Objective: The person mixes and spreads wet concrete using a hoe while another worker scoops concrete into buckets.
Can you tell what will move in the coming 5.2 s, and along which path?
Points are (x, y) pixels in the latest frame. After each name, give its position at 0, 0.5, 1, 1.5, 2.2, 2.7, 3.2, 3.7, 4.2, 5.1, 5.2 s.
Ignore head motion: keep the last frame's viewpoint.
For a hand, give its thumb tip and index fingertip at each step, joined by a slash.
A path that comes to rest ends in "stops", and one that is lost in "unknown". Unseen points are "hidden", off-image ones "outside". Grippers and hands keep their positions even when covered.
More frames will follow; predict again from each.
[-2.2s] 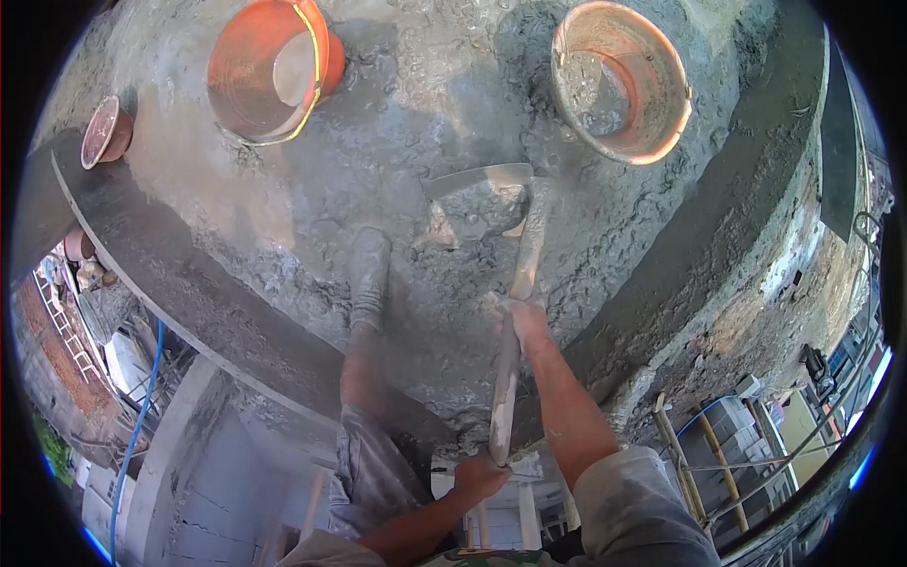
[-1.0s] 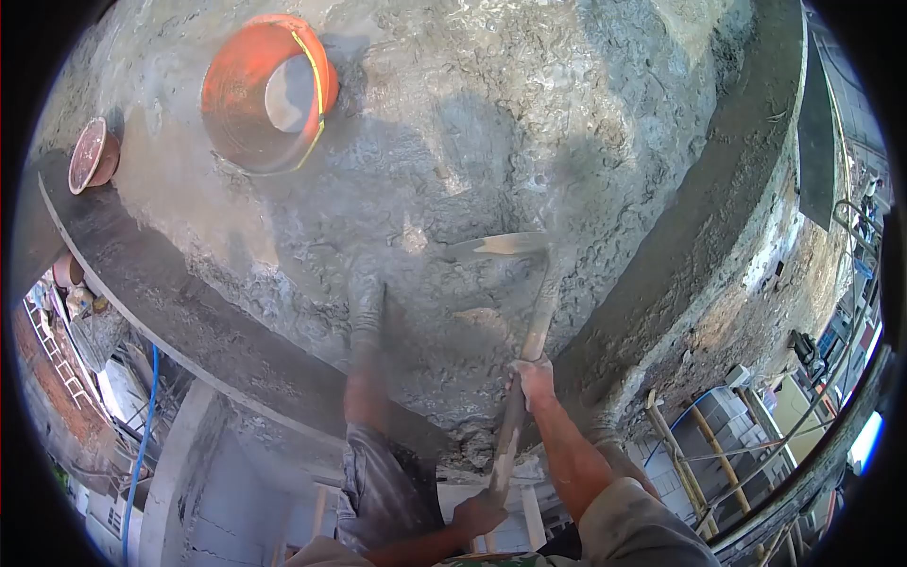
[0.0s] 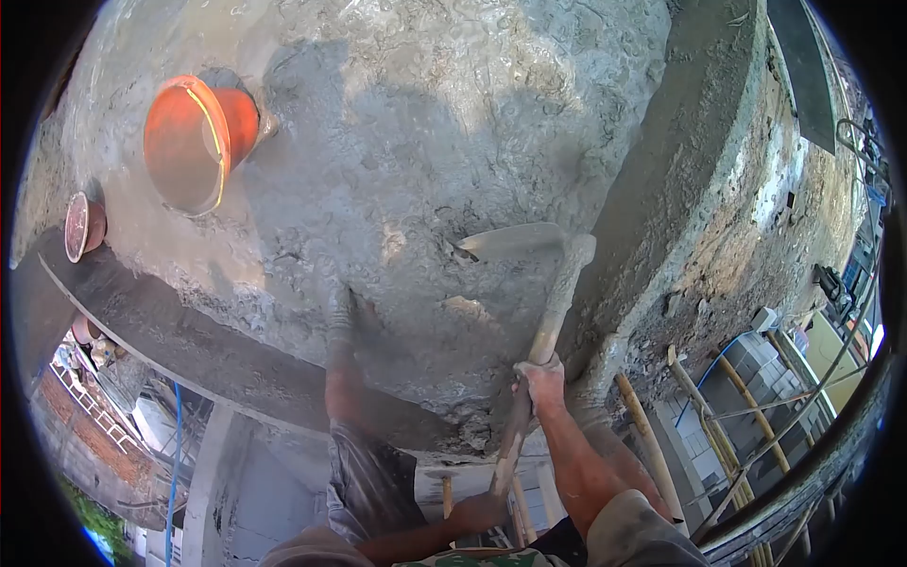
wooden-handled hoe: (543, 347) (563, 209) (461, 327) (420, 388) (168, 484) (319, 282) (415, 261) (396, 370) (371, 438) (579, 269) (587, 278)
left hand: (509, 520)/(497, 502) (556, 392)/(539, 400) (450, 509)/(445, 517) (381, 529)/(397, 529) unknown
right hand: (520, 362)/(530, 354) (557, 134)/(555, 140) (457, 288)/(454, 292) (436, 317)/(433, 320) (231, 291)/(245, 290) (291, 279)/(301, 276) (424, 196)/(423, 200) (392, 333)/(393, 337) (401, 364)/(401, 363) (591, 217)/(586, 221) (584, 223)/(580, 229)

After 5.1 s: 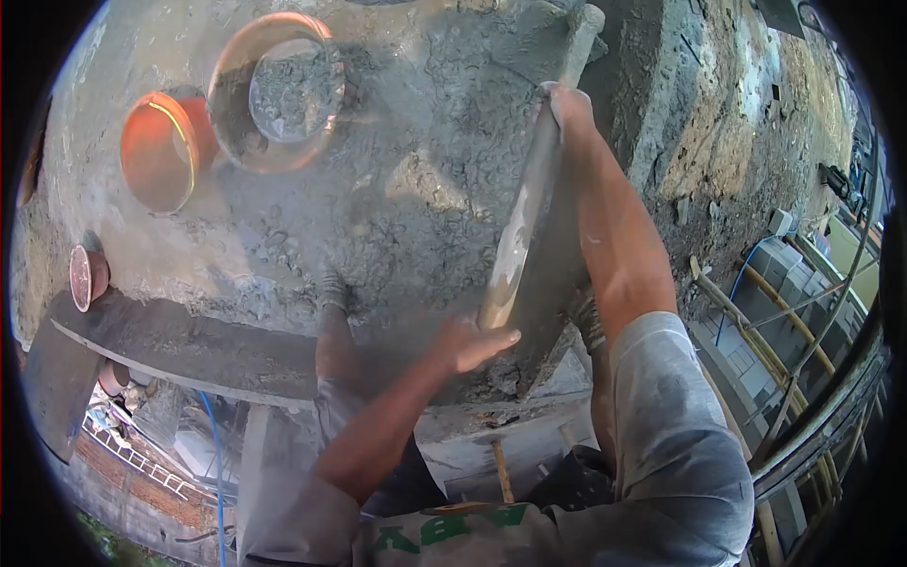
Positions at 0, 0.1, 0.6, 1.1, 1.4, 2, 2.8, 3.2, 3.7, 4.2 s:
wooden-handled hoe: (544, 142) (557, 152) (465, 299) (435, 368) (311, 376) (382, 251) (426, 347) (426, 360) (340, 397) (313, 259)
left hand: (516, 343)/(494, 334) (560, 361)/(541, 351) (462, 470)/(458, 481) (390, 536)/(398, 514) (228, 546)/(227, 512) (276, 394)/(268, 367) (414, 499)/(402, 498) (381, 499)/(363, 500) outside/(221, 540) (226, 393)/(225, 373)
right hand: (544, 95)/(541, 102) (541, 105)/(539, 113) (454, 264)/(458, 270) (449, 305)/(448, 311) (363, 278)/(367, 275) (405, 196)/(400, 195) (422, 319)/(419, 321) (431, 321)/(428, 322) (402, 293)/(409, 285) (278, 264)/(310, 237)

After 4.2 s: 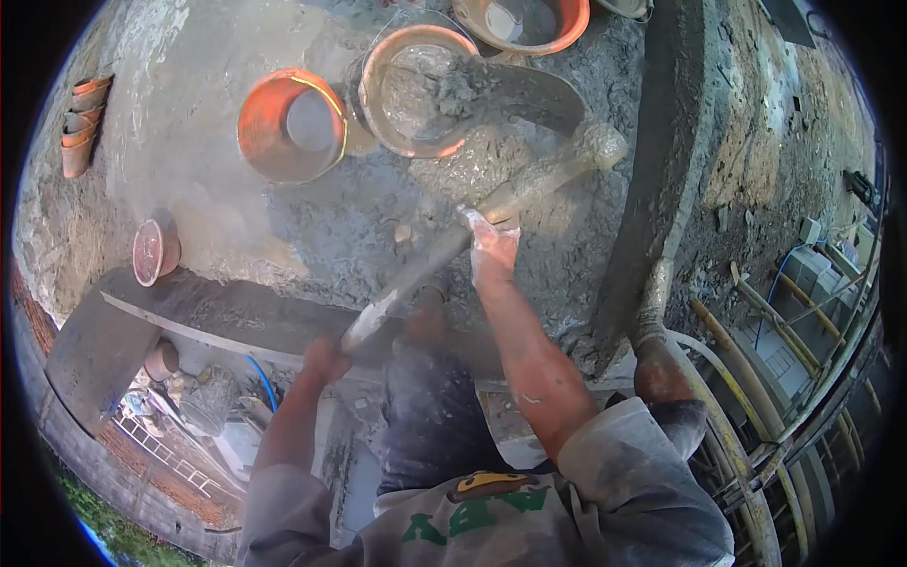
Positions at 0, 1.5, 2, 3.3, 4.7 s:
wooden-handled hoe: (475, 223) (544, 304) (534, 232) (476, 288) (472, 214)
left hand: (346, 354)/(345, 335) (532, 430)/(526, 429) (387, 358)/(384, 336) (558, 425)/(541, 423) (521, 347)/(509, 342)
right hand: (464, 215)/(486, 201) (538, 267)/(533, 273) (553, 199)/(558, 196) (451, 292)/(450, 298) (444, 196)/(446, 202)

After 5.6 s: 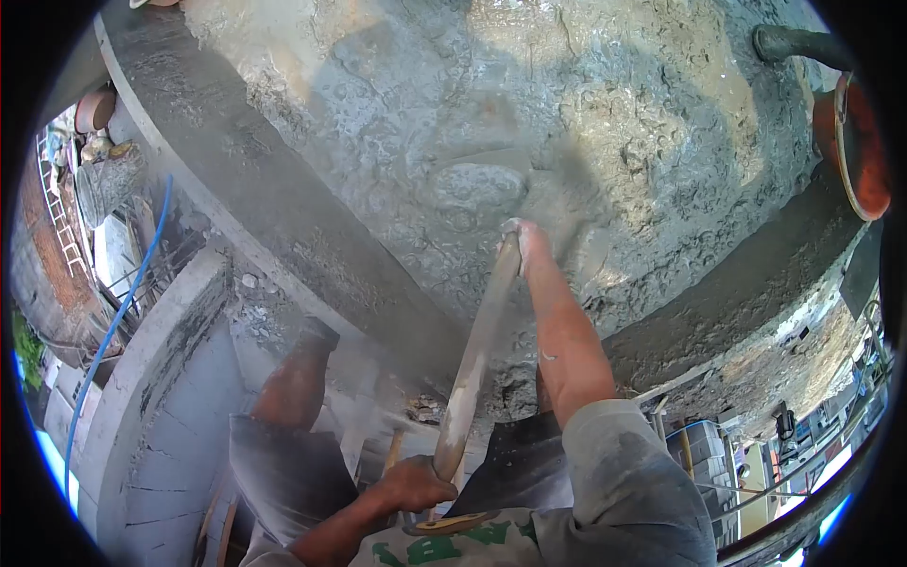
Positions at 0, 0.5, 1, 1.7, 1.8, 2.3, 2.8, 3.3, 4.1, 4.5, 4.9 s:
wooden-handled hoe: (505, 269) (532, 307) (701, 388) (778, 428) (774, 455) (803, 372) (593, 179) (309, 136) (462, 271) (646, 359) (614, 200)
left hand: (452, 493)/(432, 488) (470, 555)/(455, 523) unknown
right hand: (510, 223)/(509, 228) (531, 249)/(526, 253) (662, 236)/(652, 239) (693, 165)/(686, 173) (677, 169)/(667, 177) (724, 95)/(715, 103) (569, 99)/(598, 77) (303, 81)/(323, 77) (468, 207)/(467, 215) (650, 162)/(629, 171) (603, 107)/(607, 96)

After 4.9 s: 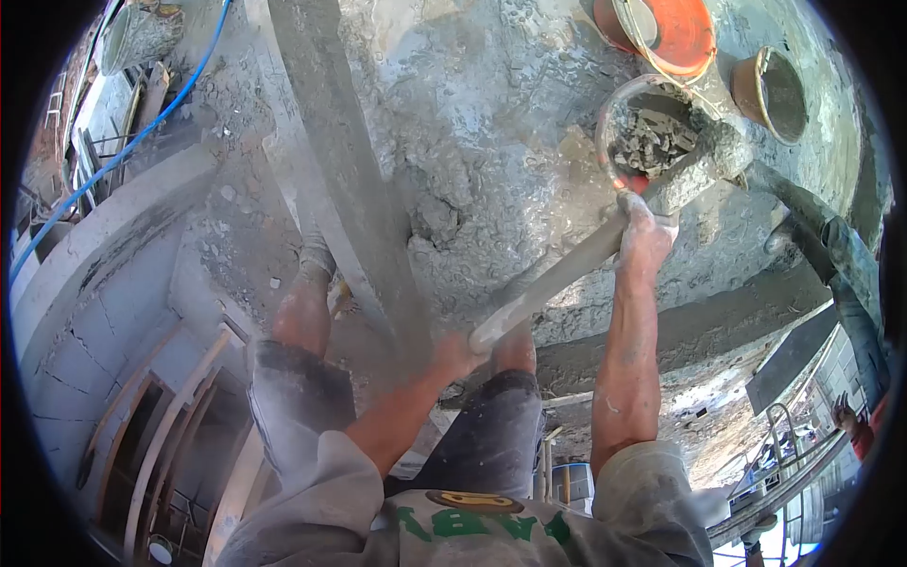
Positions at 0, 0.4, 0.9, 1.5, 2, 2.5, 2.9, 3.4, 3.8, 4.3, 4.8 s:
wooden-handled hoe: (607, 238) (456, 112) (454, 274) (513, 199) (581, 323) (613, 253) (519, 317) (513, 226) (529, 350) (564, 286) (519, 323)
left hand: (489, 354)/(476, 332) (444, 278)/(435, 280) (462, 446)/(454, 450) (477, 370)/(470, 368) (455, 404)/(444, 388) (488, 283)/(485, 269) (413, 415)/(400, 398) (452, 371)/(437, 362) (422, 451)/(417, 445) (499, 416)/(482, 420) (518, 464)/(502, 459)
right hand: (630, 190)/(632, 184) (459, 54)/(472, 62) (448, 255)/(452, 257) (519, 158)/(513, 161) (605, 309)/(599, 305) (642, 241)/(634, 239) (538, 297)/(531, 298) (529, 200)/(520, 201) (553, 326)/(554, 326) (569, 244)/(570, 250) (506, 280)/(499, 287)

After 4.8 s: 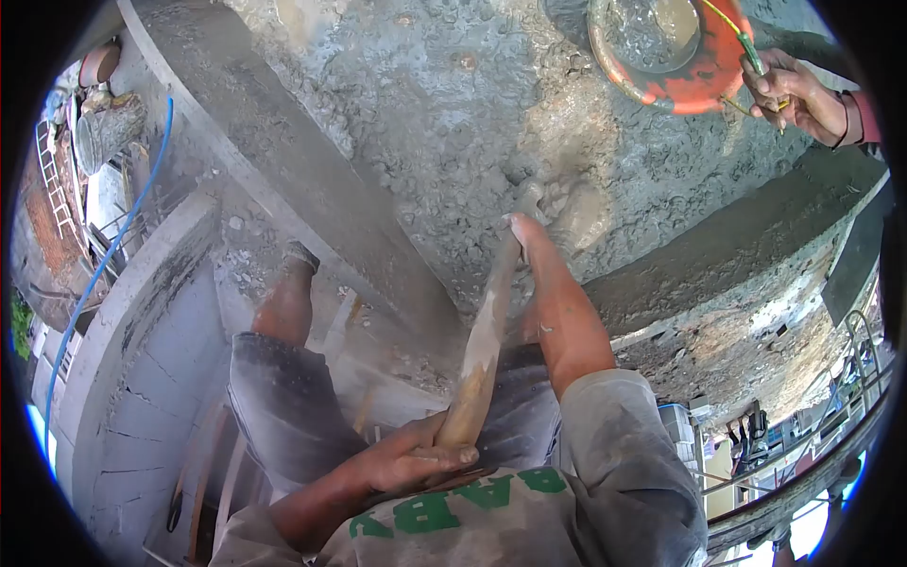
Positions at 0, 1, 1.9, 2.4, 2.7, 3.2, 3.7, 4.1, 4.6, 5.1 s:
wooden-handled hoe: (506, 262) (591, 203) (443, 228) (505, 315) (614, 306) (548, 203) (417, 206) (464, 262) (555, 350) (610, 220)
left hand: (473, 454)/(472, 444) (459, 351)/(447, 322) (423, 395)/(416, 397) outside/(456, 532) (377, 526)/(377, 475) (452, 356)/(440, 328) (426, 384)/(425, 383) (454, 440)/(450, 442) outside/(413, 556) (445, 347)/(430, 317)
right hand: (505, 219)/(502, 229) (596, 153)/(635, 133) (448, 183)/(464, 188) (525, 212)/(519, 218) (664, 198)/(659, 199) (545, 148)/(578, 120) (427, 163)/(427, 171) (470, 218)/(473, 228) (595, 232)/(584, 233) (636, 185)/(661, 174)

